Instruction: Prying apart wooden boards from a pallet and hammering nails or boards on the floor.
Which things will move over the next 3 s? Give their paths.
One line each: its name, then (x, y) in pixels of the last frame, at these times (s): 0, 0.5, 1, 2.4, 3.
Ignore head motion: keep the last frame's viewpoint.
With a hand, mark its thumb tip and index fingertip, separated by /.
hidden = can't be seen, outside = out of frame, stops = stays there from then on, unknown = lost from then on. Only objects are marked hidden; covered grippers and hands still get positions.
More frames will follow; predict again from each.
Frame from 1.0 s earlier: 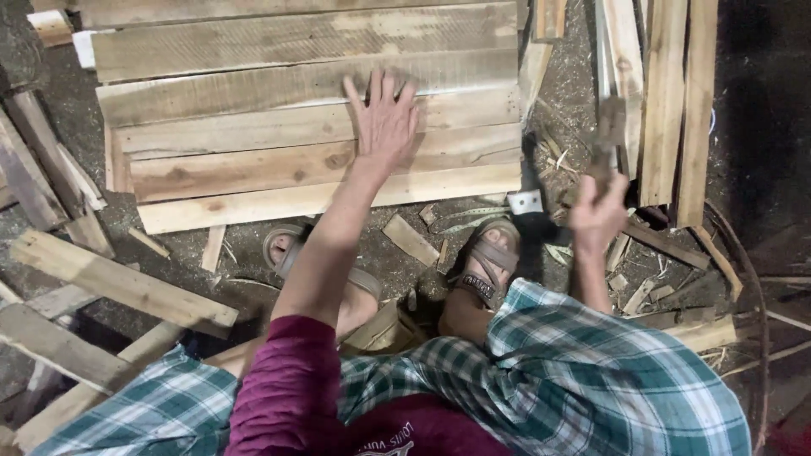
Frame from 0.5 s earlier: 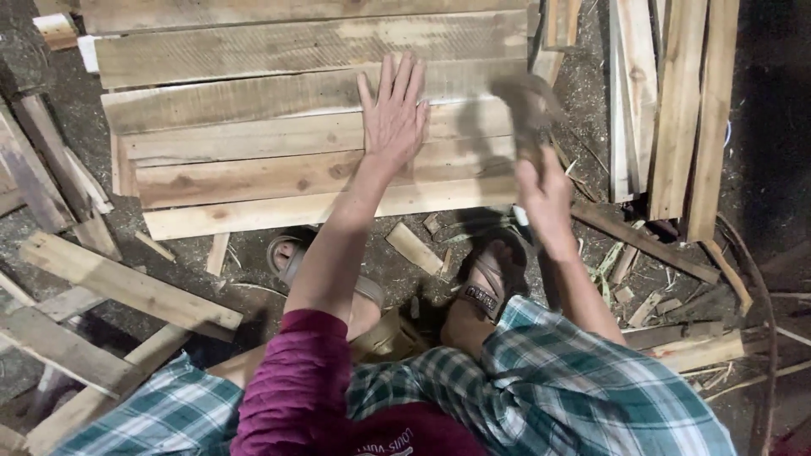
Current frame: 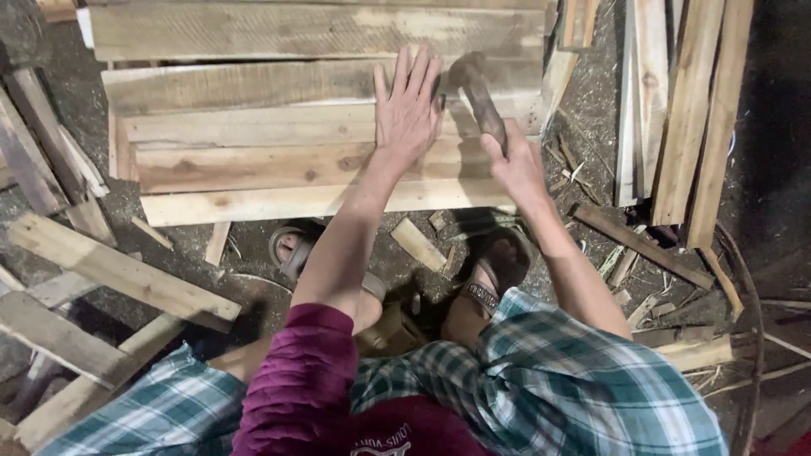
claw hammer with wooden handle: (482, 99) (669, 195) (658, 178) stops
left hand: (438, 95)/(435, 52) (439, 87)/(433, 39) (239, 98)/(223, 64) (326, 357)/(360, 317) (134, 132)/(120, 119)
right hand: (487, 137)/(490, 139) (649, 222)/(662, 230) (650, 207)/(690, 200) (563, 118)/(568, 113) (526, 73)/(533, 80)

